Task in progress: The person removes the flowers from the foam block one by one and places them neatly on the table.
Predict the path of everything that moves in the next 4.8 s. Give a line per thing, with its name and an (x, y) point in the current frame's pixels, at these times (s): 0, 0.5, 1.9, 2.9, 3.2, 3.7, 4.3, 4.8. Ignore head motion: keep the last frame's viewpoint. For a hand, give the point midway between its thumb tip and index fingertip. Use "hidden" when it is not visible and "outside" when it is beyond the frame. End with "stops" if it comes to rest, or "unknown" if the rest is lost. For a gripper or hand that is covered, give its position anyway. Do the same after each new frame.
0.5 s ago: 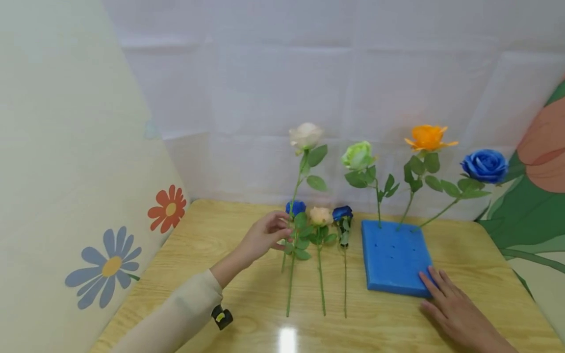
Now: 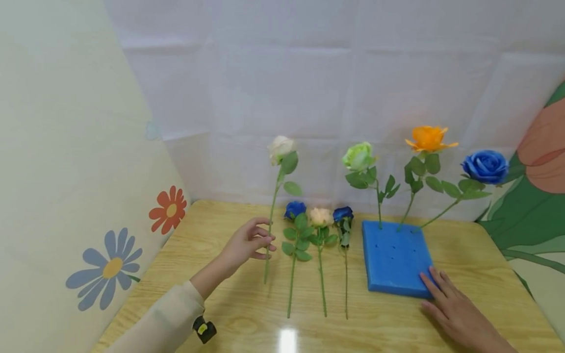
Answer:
white-pink rose: (275, 194) (270, 205) (263, 233) (265, 245) stops
left hand: (254, 228) (245, 238) (240, 257) (243, 264) (243, 265) (245, 266) (259, 240) (287, 228)
right hand: (398, 284) (398, 284) (386, 281) stops

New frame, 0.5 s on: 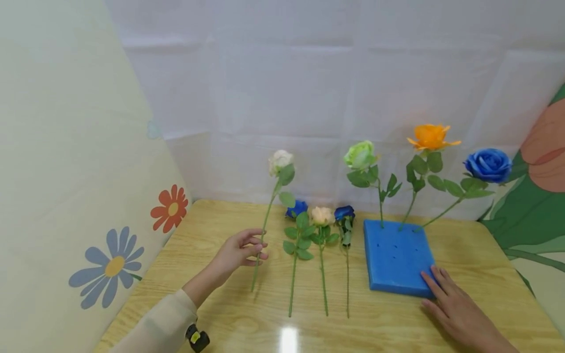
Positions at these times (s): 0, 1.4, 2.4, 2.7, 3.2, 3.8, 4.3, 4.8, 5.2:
white-pink rose: (271, 204) (264, 232) (266, 244) stops
left hand: (246, 237) (242, 256) (244, 263) (244, 263) (246, 265) (260, 239) (288, 226) (317, 218) (336, 215)
right hand: (400, 283) (388, 280) stops

